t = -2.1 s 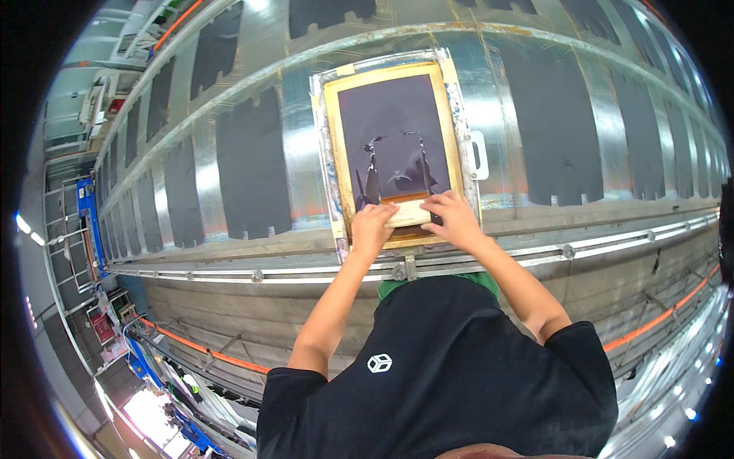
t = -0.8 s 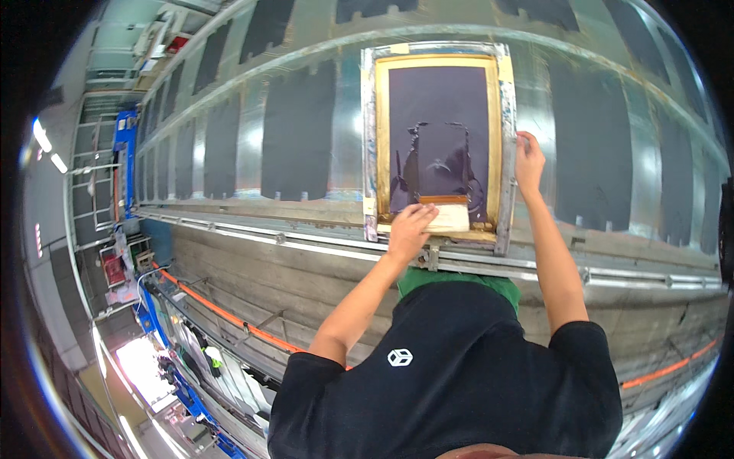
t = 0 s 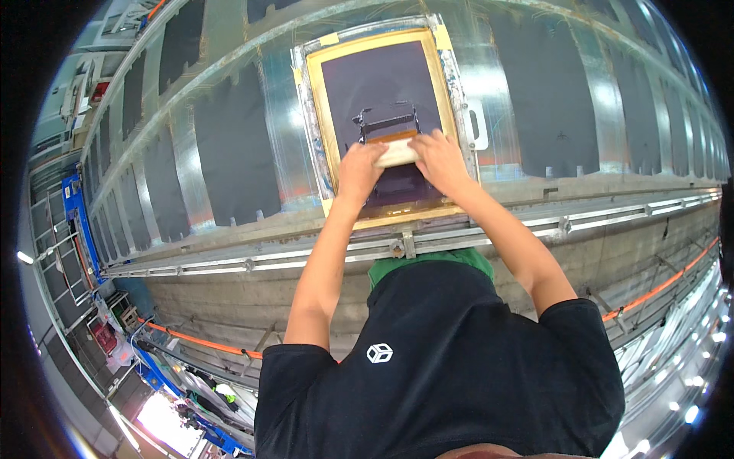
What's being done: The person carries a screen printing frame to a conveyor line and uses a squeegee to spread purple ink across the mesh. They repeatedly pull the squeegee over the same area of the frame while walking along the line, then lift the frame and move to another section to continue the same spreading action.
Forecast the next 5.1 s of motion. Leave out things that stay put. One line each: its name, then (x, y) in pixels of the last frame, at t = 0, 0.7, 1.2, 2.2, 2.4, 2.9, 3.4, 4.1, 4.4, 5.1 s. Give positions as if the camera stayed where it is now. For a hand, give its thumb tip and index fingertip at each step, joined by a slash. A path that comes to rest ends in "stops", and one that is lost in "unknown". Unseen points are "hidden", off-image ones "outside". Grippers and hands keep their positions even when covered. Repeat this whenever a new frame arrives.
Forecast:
screen printing frame with purple mesh: (384, 122) (384, 122) (386, 125) (245, 166) (246, 162) (246, 162) (246, 162) (243, 161) (195, 182) (181, 194)
wooden squeegee with orange blade: (395, 150) (401, 174) (402, 185) (268, 236) (261, 210) (263, 201) (262, 189) (263, 215) (220, 225) (197, 242)
left hand: (377, 167)/(385, 147) (382, 189)/(389, 171) (384, 205)/(392, 183) (259, 249)/(258, 232) (254, 226)/(253, 210) (256, 212)/(257, 199) (253, 196)/(255, 187) (259, 233)/(255, 214) (219, 243)/(214, 227) (195, 254)/(191, 242)
right hand: (420, 162)/(412, 143) (427, 186)/(418, 169) (471, 93)/(470, 88) (311, 128)/(315, 124) (303, 137)/(311, 124) (279, 209)/(272, 195) (281, 199)/(273, 184) (304, 114)/(310, 109) (231, 146)/(236, 140) (212, 172)/(215, 162)

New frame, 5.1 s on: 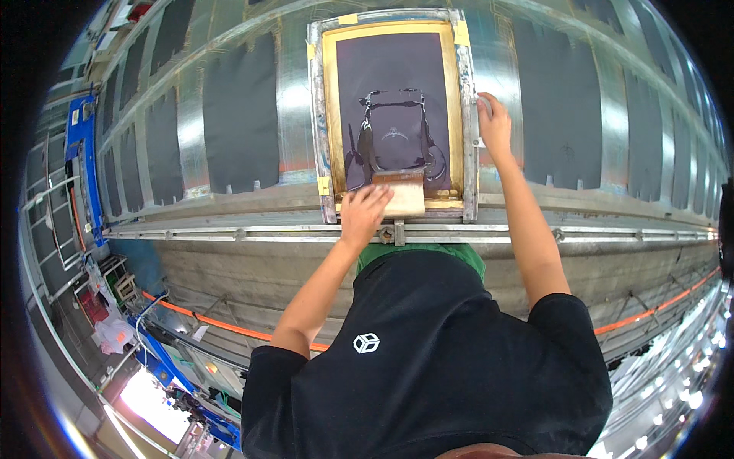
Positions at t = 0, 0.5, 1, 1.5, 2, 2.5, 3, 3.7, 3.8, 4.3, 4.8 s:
screen printing frame with purple mesh: (392, 112) (391, 111) (391, 111) (393, 110) (325, 115) (251, 134) (247, 134) (247, 134) (247, 134) (256, 132) (202, 147)
wooden squeegee with orange blade: (400, 194) (401, 143) (400, 129) (400, 171) (343, 181) (263, 193) (256, 151) (251, 138) (257, 150) (264, 180) (224, 195)
left hand: (379, 213)/(391, 191) (381, 155)/(392, 139) (382, 135)/(389, 124) (383, 186)/(392, 166) (330, 205)/(333, 181) (256, 211)/(254, 192) (245, 163)/(247, 148) (242, 150)/(246, 137) (246, 162)/(251, 149) (255, 197)/(257, 178) (222, 213)/(216, 196)
right hand: (478, 104)/(483, 95) (425, 158)/(418, 139) (426, 138)/(417, 122) (478, 98)/(481, 91) (423, 84)/(424, 80) (314, 106)/(319, 102) (262, 147)/(263, 124) (266, 145)/(261, 132) (273, 160)/(267, 146) (329, 102)/(337, 94) (250, 114)/(252, 110)

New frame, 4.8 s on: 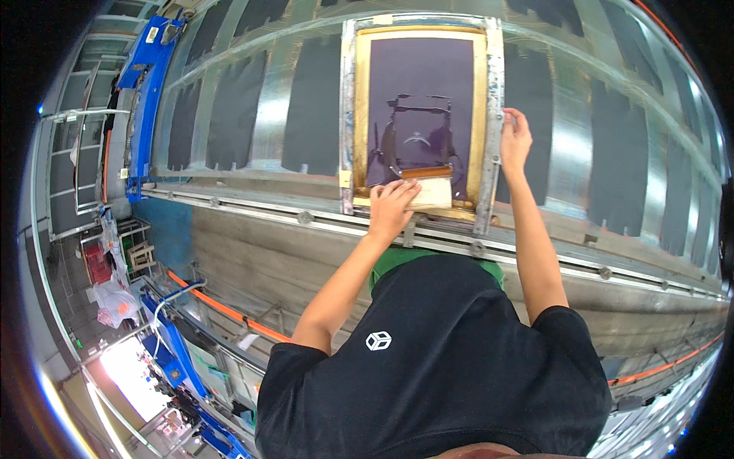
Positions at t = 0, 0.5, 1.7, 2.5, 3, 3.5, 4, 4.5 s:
screen printing frame with purple mesh: (420, 117) (337, 119) (341, 121) (343, 120) (258, 123) (244, 128) (237, 128) (237, 128)
wooden squeegee with orange blade: (428, 188) (339, 185) (346, 124) (343, 170) (265, 172) (244, 188) (245, 134) (242, 128)
left hand: (410, 209)/(419, 185) (326, 203)/(331, 182) (333, 130)/(339, 122) (329, 185)/(336, 166) (256, 189)/(258, 171) (236, 203)/(237, 186) (237, 139)/(240, 131) (236, 137)/(239, 126)
right hand: (507, 115)/(505, 111) (417, 111)/(417, 107) (363, 136)/(360, 120) (425, 100)/(428, 97) (315, 103)/(319, 101) (293, 111)/(298, 108) (253, 144)/(253, 130) (250, 136)/(249, 124)

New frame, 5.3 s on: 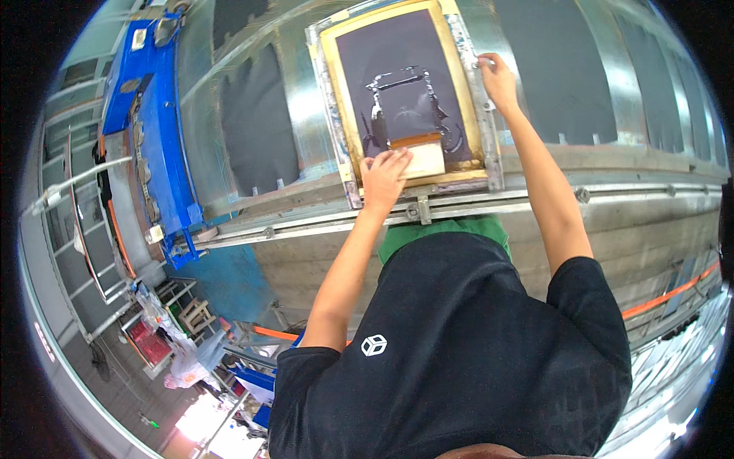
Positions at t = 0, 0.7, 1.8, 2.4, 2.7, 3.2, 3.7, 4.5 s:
screen printing frame with purple mesh: (399, 95) (277, 131) (284, 132) (284, 132) (284, 132) (280, 134) (274, 134) (270, 132)
wooden squeegee with orange blade: (419, 156) (296, 188) (282, 176) (278, 184) (284, 190) (276, 197) (266, 202) (262, 205)
left hand: (404, 175)/(410, 154) (291, 206)/(287, 187) (273, 188)/(276, 175) (270, 193)/(272, 180) (270, 204)/(274, 186) (259, 213)/(268, 193) (259, 207)/(259, 195) (249, 212)/(256, 196)
right hand: (481, 61)/(481, 56) (330, 95)/(333, 91) (296, 188)/(289, 173) (293, 189)/(290, 180) (296, 153)/(301, 136) (310, 115)/(317, 103) (302, 121)/(308, 105) (303, 119)/(308, 106)

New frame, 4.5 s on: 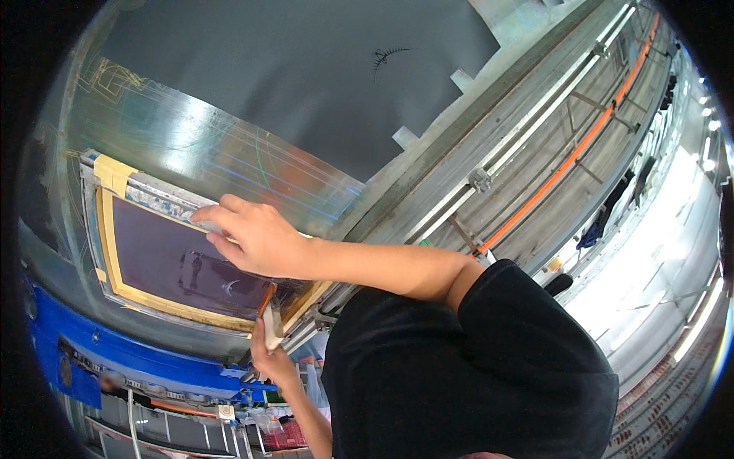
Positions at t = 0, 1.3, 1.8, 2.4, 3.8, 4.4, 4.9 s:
screen printing frame with purple mesh: (193, 259) (197, 283) (216, 439) (242, 412) (152, 369) (101, 346) (61, 308)
wooden squeegee with orange blade: (271, 318) (241, 327) (270, 451) (286, 419) (179, 382) (123, 366) (79, 336)
left hand: (270, 337)/(258, 320) (237, 344)/(237, 324) (273, 457)/(259, 442) (290, 426)/(287, 417) (182, 390)/(182, 381) (125, 374)/(124, 366) (79, 343)/(80, 335)
right hand: (216, 237)/(200, 218) (230, 356)/(203, 332) outside (220, 421)/(216, 422) (140, 377)/(135, 374) (95, 357)/(93, 353) (59, 315)/(60, 313)

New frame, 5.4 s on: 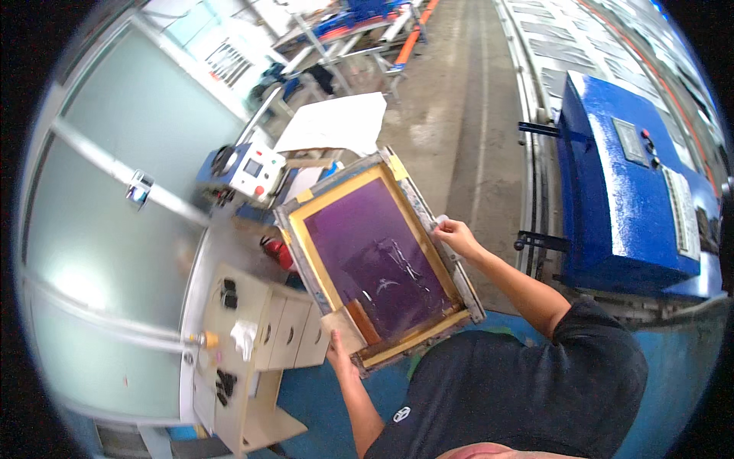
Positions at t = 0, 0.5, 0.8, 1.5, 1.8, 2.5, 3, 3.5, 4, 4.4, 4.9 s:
screen printing frame with purple mesh: (376, 260) (426, 165) (426, 135) (461, 75) (515, 72) (582, 116) (573, 114) (570, 109) (564, 117) stops
wooden squeegee with orange blade: (349, 328) (373, 206) (377, 174) (416, 95) (472, 68) (551, 96) (544, 97) (538, 86) (540, 82) (541, 99) (541, 109)
left hand: (334, 330)/(341, 330) (361, 196)/(367, 206) (364, 164)/(366, 175) (410, 84)/(412, 95) (465, 61)/(469, 71) (550, 86)/(550, 96) (543, 88)/(543, 97) (537, 78)/(537, 85) (537, 83)/(537, 83) (537, 97)/(539, 98) (531, 105)/(542, 105)
right hand: (434, 235)/(436, 237) (476, 173)/(476, 177) (468, 134)/(469, 137) (493, 81)/(494, 83) (537, 94)/(539, 94) (598, 151)/(605, 155) (586, 147)/(593, 150) (583, 142)/(590, 147) stops

